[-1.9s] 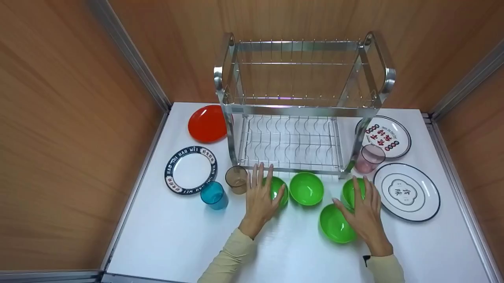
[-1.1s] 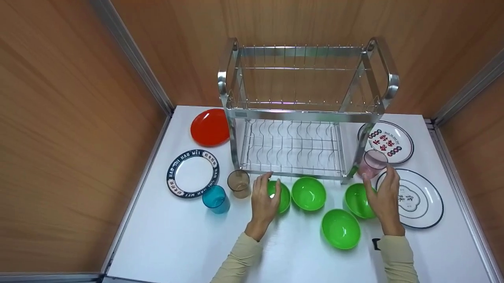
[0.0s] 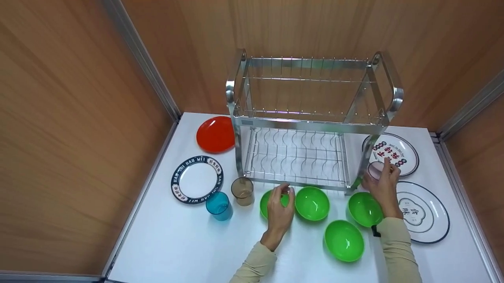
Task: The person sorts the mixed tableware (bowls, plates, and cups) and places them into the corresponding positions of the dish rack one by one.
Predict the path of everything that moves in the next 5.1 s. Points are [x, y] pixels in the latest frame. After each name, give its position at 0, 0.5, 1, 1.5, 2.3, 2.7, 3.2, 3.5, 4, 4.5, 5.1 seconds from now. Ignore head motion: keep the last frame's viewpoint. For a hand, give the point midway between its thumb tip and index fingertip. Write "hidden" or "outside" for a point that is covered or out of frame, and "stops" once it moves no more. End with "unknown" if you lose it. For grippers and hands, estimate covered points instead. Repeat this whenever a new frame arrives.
translucent pink cup: [374, 173] [374, 174] [380, 175] [386, 181] [355, 200] [341, 203] [336, 201] [335, 200] [334, 196] [328, 185] [330, 177]
left hand: [288, 187] [288, 187] [292, 187] [299, 187] [312, 186] [319, 188] [325, 192] [326, 191] [320, 182] [320, 172] [334, 169]
right hand: [372, 166] [370, 170] [379, 167] [387, 173] [360, 188] [345, 189] [341, 189] [344, 188] [341, 190] [334, 192] [332, 190]

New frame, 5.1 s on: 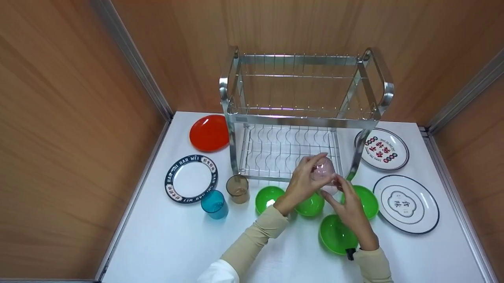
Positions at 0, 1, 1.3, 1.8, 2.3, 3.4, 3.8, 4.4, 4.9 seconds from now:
translucent pink cup: [324, 172] [328, 160] [324, 153] [322, 141] [325, 136] [324, 131] [324, 131] [326, 128] [327, 127]
left hand: [328, 165] [332, 156] [328, 147] [323, 135] [326, 133] [327, 128] [328, 128] [324, 124] [326, 124]
right hand: [326, 185] [331, 180] [334, 178] [348, 168] [350, 160] [345, 162] stops

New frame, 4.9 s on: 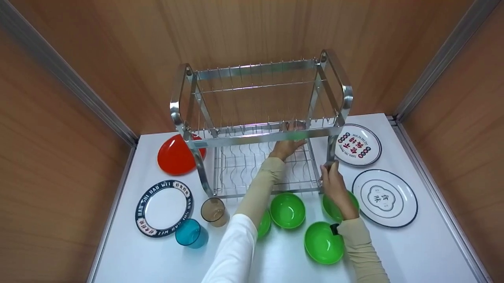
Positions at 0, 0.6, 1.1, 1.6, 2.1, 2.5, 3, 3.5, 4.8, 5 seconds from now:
left hand: [296, 129] [295, 128] [297, 126] [291, 135] [287, 152] [279, 163] [256, 180] [235, 191] [221, 201] [221, 202]
right hand: [321, 166] [320, 166] [320, 167] [325, 172] [322, 181] [319, 184] [311, 190] [297, 196] [276, 209] [272, 209]

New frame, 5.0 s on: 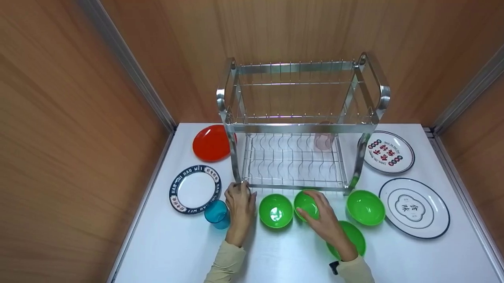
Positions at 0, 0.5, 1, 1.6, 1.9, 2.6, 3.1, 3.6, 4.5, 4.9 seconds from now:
translucent brown cup: [239, 194] [254, 192] [276, 196] [281, 196] [283, 195] [286, 192] [284, 184] [283, 179] [287, 170] [289, 166]
left hand: [248, 188] [256, 186] [267, 188] [270, 187] [270, 187] [277, 190] [275, 189] [274, 186] [240, 172] [235, 167]
right hand: [297, 201] [293, 199] [290, 195] [291, 191] [292, 188] [286, 181] [278, 178] [276, 176] [283, 164] [285, 160]

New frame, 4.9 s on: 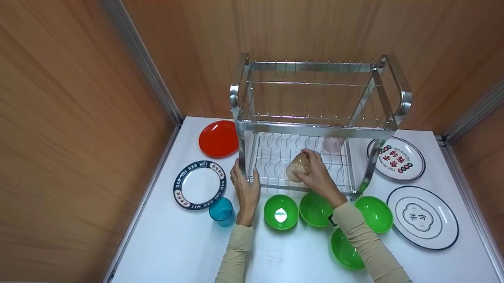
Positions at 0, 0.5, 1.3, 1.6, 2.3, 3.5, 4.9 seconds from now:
translucent brown cup: [298, 167] [301, 162] [302, 155] [305, 151] [306, 143] [304, 137] [305, 137]
right hand: [294, 161] [296, 155] [295, 149] [299, 144] [297, 135] [296, 131] [288, 141]

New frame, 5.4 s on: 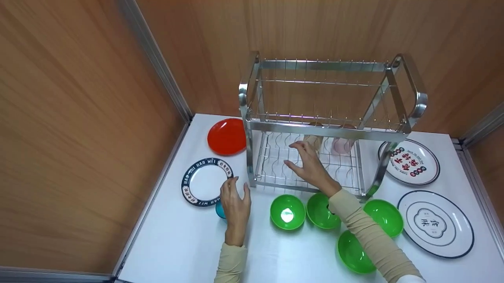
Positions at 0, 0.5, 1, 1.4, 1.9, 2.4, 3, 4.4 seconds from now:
translucent blue cup: [221, 210] [230, 206] [231, 206] [245, 200] [255, 194] [259, 193] [263, 190] [279, 177]
left hand: [239, 181] [232, 194] [232, 196] [239, 189] [239, 184] [240, 184] [246, 185] [251, 167]
right hand: [284, 154] [275, 166] [267, 175] [262, 179] [258, 181] [257, 181] [255, 183] [267, 173]

